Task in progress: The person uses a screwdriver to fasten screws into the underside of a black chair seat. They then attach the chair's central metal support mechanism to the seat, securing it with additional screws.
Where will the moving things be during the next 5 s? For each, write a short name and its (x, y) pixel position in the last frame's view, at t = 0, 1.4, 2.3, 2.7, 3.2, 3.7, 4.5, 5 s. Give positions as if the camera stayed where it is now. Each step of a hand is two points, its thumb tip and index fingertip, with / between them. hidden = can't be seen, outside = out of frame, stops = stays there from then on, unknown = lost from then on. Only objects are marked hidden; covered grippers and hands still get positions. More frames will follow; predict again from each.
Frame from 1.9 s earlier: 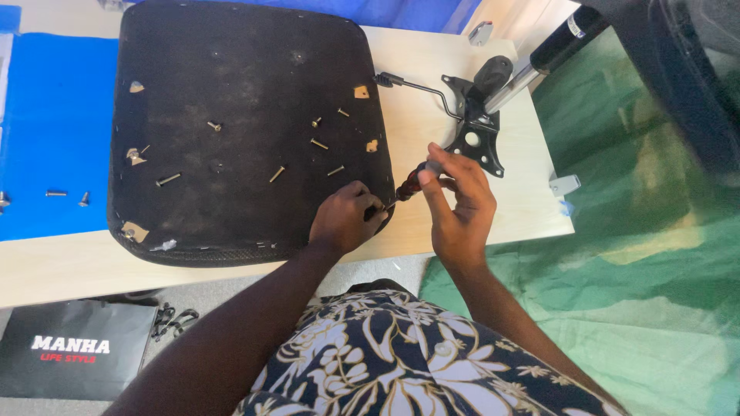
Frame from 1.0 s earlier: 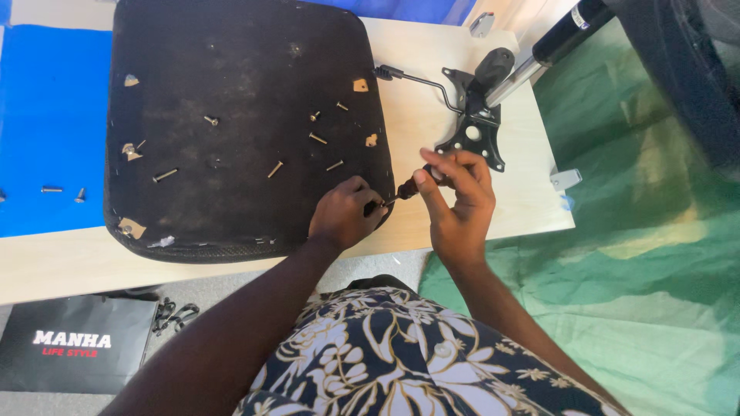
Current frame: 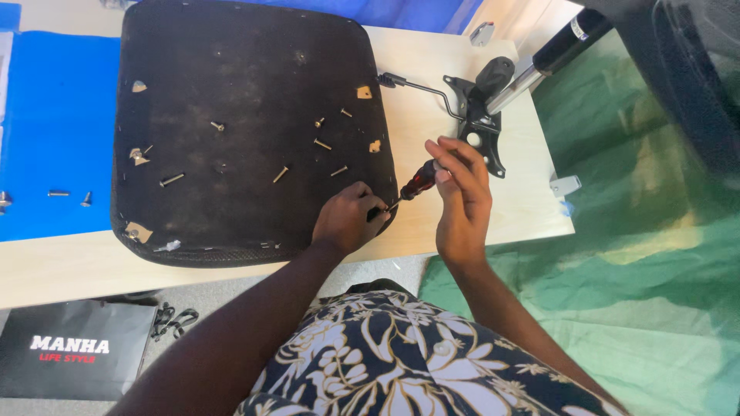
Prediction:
small silver screw: (386, 210) (386, 211) (386, 209) (385, 209) (385, 211) (348, 269) stops
small silver screw: (319, 122) (319, 122) (319, 122) (319, 122) (319, 122) (319, 122) (314, 126) (353, 162)
left hand: (387, 217)/(381, 209) (387, 217)/(381, 210) (385, 216)/(381, 207) (385, 216)/(380, 207) (386, 216)/(381, 207) (345, 182)/(335, 162) (314, 130)/(317, 126) (357, 157)/(353, 160)
right hand: (439, 175)/(430, 151) (440, 175)/(432, 149) (429, 177)/(436, 156) (430, 177)/(434, 153) (424, 174)/(440, 151) (439, 164)/(456, 144) (436, 169)/(455, 151) (430, 169)/(446, 148)

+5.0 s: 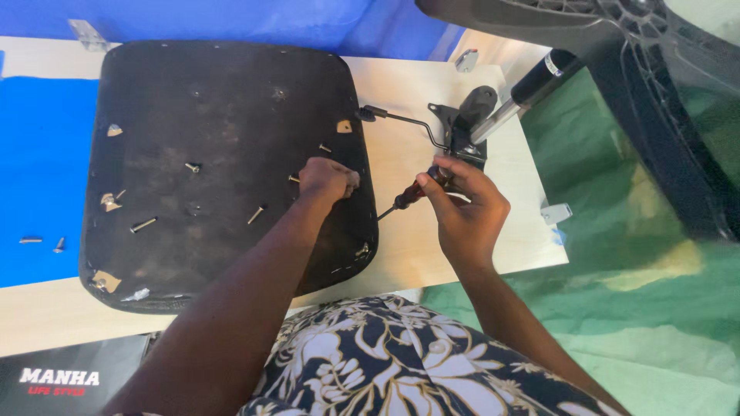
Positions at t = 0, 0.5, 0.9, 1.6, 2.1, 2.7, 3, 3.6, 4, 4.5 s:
red and black screwdriver: (409, 195) (392, 184) (378, 182) (376, 181) (363, 171) (358, 176) (357, 182) (358, 182) (355, 186) (353, 180)
small silver screw: (353, 181) (349, 196) (348, 206) (349, 201) (348, 210) stops
left hand: (355, 179)/(351, 182) (350, 190)/(346, 188) (346, 197)/(348, 197) (343, 192)/(347, 195) (337, 194)/(347, 194) (331, 195)/(344, 201) stops
right hand: (423, 180)/(437, 161) (405, 167)/(418, 144) (388, 163)/(402, 138) (385, 165)/(395, 141) (357, 164)/(358, 131) (367, 161)/(356, 137) (369, 167)/(354, 145) (370, 170)/(367, 141) (356, 177)/(353, 146) (361, 167)/(351, 145)

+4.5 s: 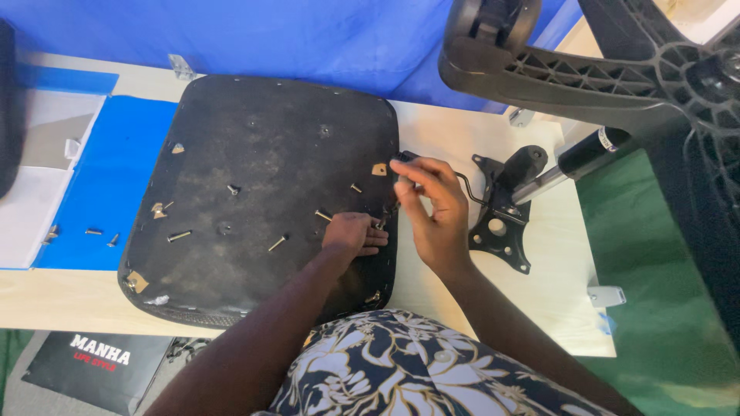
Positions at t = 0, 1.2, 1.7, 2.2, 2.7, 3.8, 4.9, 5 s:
right hand: (402, 186)/(396, 165) (412, 190)/(402, 165) (396, 194)/(398, 169) (387, 197)/(386, 175) (413, 188)/(400, 163) (394, 190)/(393, 164) (396, 192)/(389, 170) (387, 198)/(389, 174)

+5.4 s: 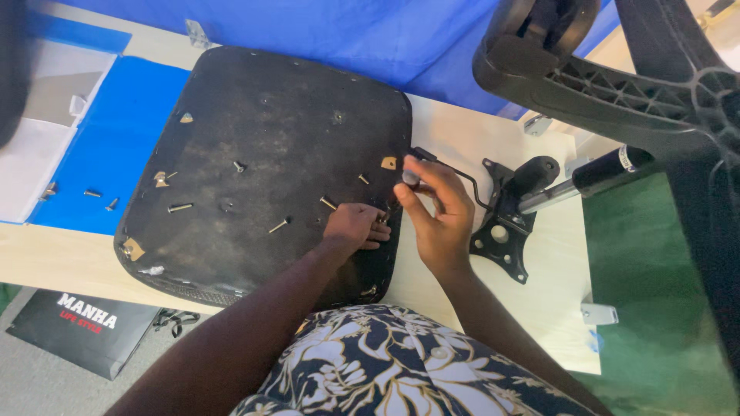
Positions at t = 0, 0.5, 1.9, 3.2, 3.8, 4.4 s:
right hand: (400, 189)/(407, 162) (396, 186)/(398, 165) (415, 189)/(402, 162) (412, 186)/(414, 162) (415, 184)/(403, 164) (411, 188)/(412, 166)

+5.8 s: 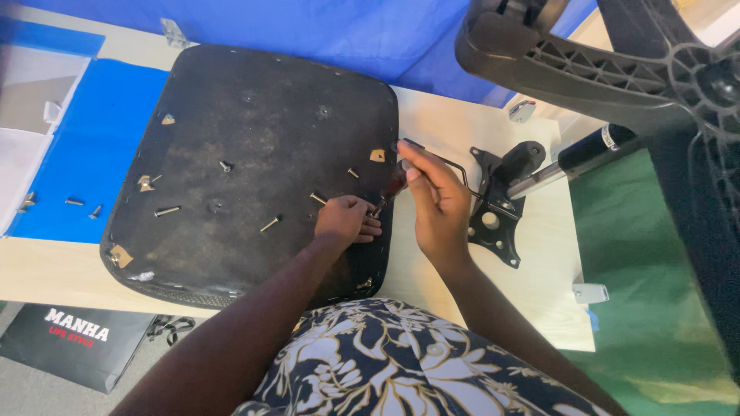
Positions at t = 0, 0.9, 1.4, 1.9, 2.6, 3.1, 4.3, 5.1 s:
left hand: (363, 202)/(373, 208) (364, 203)/(374, 209) (363, 203)/(372, 209) (364, 202)/(375, 209) (366, 202)/(376, 210) (366, 203)/(375, 208) (365, 205)/(375, 210) (355, 186)/(343, 183)
right hand: (409, 172)/(405, 148) (412, 173)/(410, 151) (398, 175)/(400, 157) (413, 173)/(401, 147) (392, 178)/(396, 157) (407, 177)/(400, 147) stops

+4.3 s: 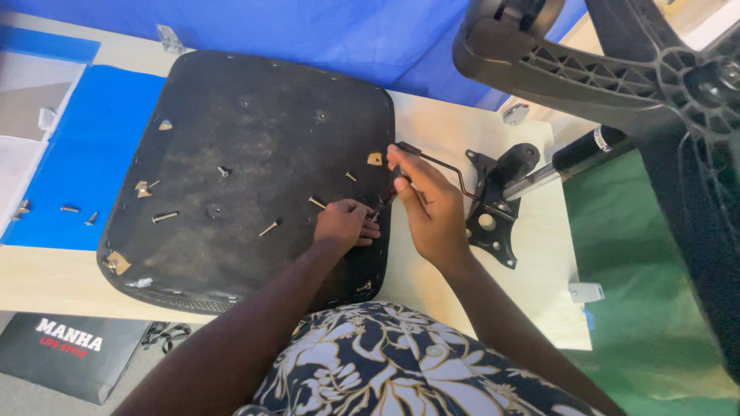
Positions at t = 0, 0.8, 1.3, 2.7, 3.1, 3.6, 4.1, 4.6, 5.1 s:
red and black screwdriver: (388, 194) (403, 182) (428, 173) (416, 120) (410, 115) (408, 113) (408, 109) stops
small silver screw: (350, 177) (350, 177) (365, 162) (384, 126) (383, 126) (381, 125) (381, 125) (379, 126) (379, 115)
left hand: (362, 207)/(372, 212) (353, 188)/(341, 185) (366, 169)/(358, 163) (385, 144)/(382, 137) (387, 143)/(380, 136) (387, 142)/(379, 137) stops
right hand: (398, 180)/(392, 151) (400, 181)/(411, 142) (438, 162)/(453, 127) (430, 113)/(444, 87) (423, 107)/(433, 80) (419, 103)/(430, 76) (415, 100)/(425, 70) (417, 94)/(428, 64) (411, 98)/(419, 67)

